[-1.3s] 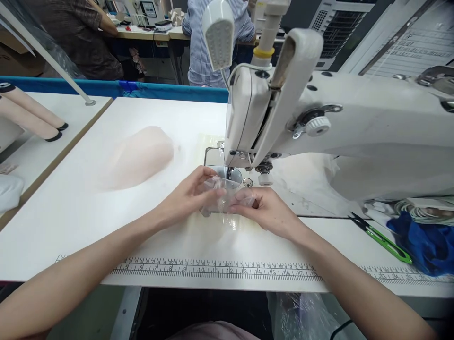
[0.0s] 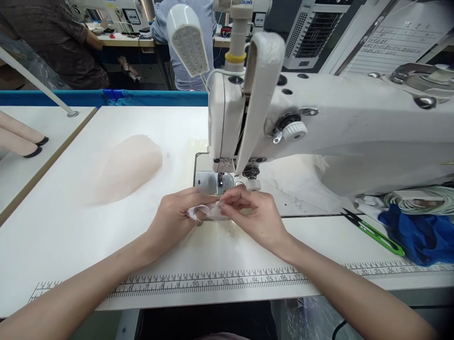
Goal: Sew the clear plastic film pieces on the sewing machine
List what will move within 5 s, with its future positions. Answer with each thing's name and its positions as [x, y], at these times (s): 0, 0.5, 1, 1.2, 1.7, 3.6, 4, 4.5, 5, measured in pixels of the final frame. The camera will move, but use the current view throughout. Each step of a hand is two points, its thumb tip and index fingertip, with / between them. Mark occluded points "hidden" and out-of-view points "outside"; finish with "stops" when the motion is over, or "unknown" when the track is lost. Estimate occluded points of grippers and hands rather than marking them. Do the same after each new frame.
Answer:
translucent film piece: [207, 211] [206, 212] [204, 214] [204, 215] [203, 217] [211, 224] [217, 211] [220, 210] [220, 207]
left hand: [200, 204]/[218, 202] [202, 204]/[212, 208] [203, 206]/[215, 208] [202, 206]/[215, 208] [209, 211]/[215, 210] [207, 216]/[218, 195] [212, 218]/[228, 210] [217, 214]/[227, 201] [216, 208]/[223, 194]
right hand: [221, 206]/[219, 203] [223, 206]/[216, 205] [222, 213]/[218, 209] [222, 212]/[219, 211] [228, 212]/[223, 213] unknown

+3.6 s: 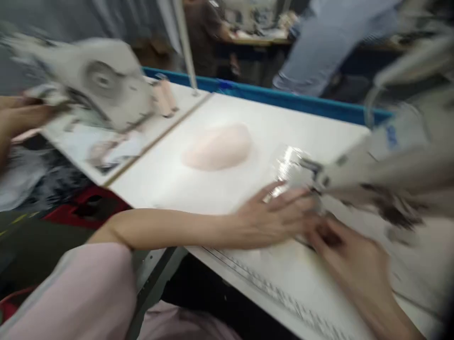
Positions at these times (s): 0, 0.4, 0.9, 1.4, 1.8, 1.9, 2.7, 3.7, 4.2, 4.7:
translucent film piece: [294, 236] [297, 227] [303, 228] [302, 224] [302, 220] [303, 220] [308, 217] [309, 206] [308, 216] [309, 210]
left hand: [292, 226]/[317, 214] [292, 231]/[317, 235] [298, 230]/[318, 224] [298, 224]/[310, 213] [301, 222]/[310, 212] [300, 222]/[311, 211] [300, 235]/[303, 224] [317, 215]/[291, 215] [302, 230]/[309, 226] [296, 226]/[315, 223]

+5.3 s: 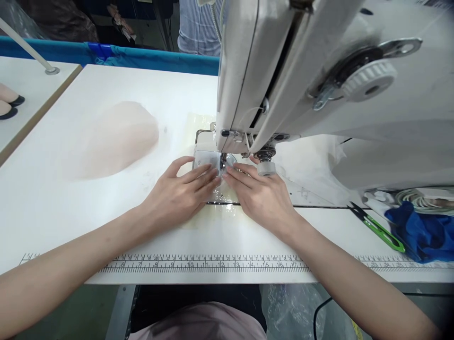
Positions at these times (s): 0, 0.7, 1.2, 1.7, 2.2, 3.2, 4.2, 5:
left hand: [211, 189]/[225, 180] [210, 186]/[223, 176] [211, 183]/[224, 172] [217, 190]/[224, 168] [204, 176]/[214, 174] [207, 184]/[225, 174] [205, 183]/[222, 175] [208, 186]/[223, 177]
right hand: [242, 181]/[226, 175] [243, 180]/[226, 173] [244, 179]/[226, 170] [243, 178]/[227, 170] [231, 192]/[216, 193] [230, 179]/[230, 168] [224, 179]/[228, 159] [234, 180]/[227, 183]

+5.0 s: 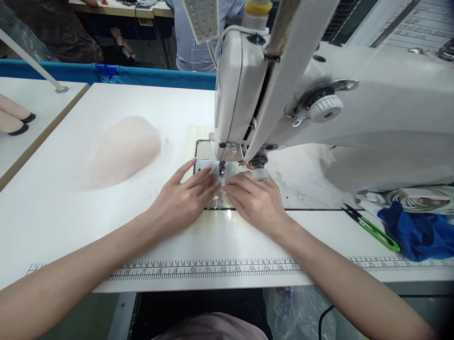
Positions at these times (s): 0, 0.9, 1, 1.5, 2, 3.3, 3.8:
translucent film piece: [220, 178] [219, 175] [219, 176] [219, 172] [215, 166] [184, 211] [99, 278]
left hand: [208, 193]/[222, 183] [209, 189]/[222, 180] [209, 190]/[221, 181] [211, 184]/[220, 175] [210, 178]/[220, 168] [152, 240]/[168, 220] [97, 276]/[119, 255]
right hand: [233, 186]/[226, 189] [231, 186]/[226, 187] [229, 190]/[225, 187] [226, 190]/[223, 183] [229, 184]/[227, 176] [189, 225]/[192, 225] [111, 257]/[80, 275]

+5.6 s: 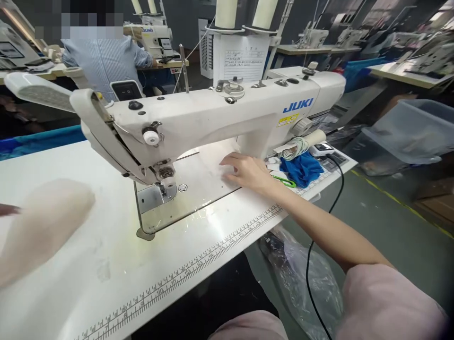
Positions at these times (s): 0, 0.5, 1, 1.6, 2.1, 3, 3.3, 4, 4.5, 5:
translucent film piece: hidden [224, 169] [231, 271] [155, 285] [154, 256] [161, 234] [161, 234] [159, 237] [160, 235] [169, 232]
right hand: [227, 172]/[221, 167] [227, 158]/[220, 158] [207, 275]/[223, 267] [122, 241]/[169, 238] [140, 224]/[153, 233] [161, 211]/[158, 211] [161, 214]/[156, 210] [164, 212]/[159, 216] [169, 217]/[162, 228] [168, 211]/[168, 217]

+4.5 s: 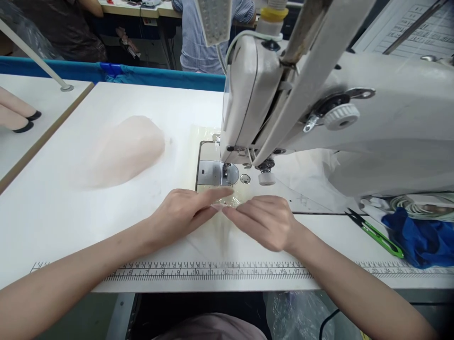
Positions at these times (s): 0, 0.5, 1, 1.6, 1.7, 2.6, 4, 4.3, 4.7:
translucent film piece: [221, 225] [221, 220] [228, 207] [226, 201] [227, 200] [227, 187] [228, 202] [227, 199] [228, 192]
left hand: [218, 203]/[228, 196] [216, 203]/[213, 197] [215, 203]/[226, 195] [222, 200]/[228, 183] [224, 201]/[227, 183] [224, 198]/[228, 180] [218, 209]/[227, 207] [213, 210]/[229, 202] [216, 197]/[230, 187]
right hand: [235, 210]/[222, 217] [229, 199]/[225, 203] [240, 180]/[239, 180] [231, 191]/[231, 178] [230, 190]/[232, 176] [235, 184]/[233, 172] [243, 205]/[238, 211] [244, 203]/[239, 211] [245, 193]/[236, 196]

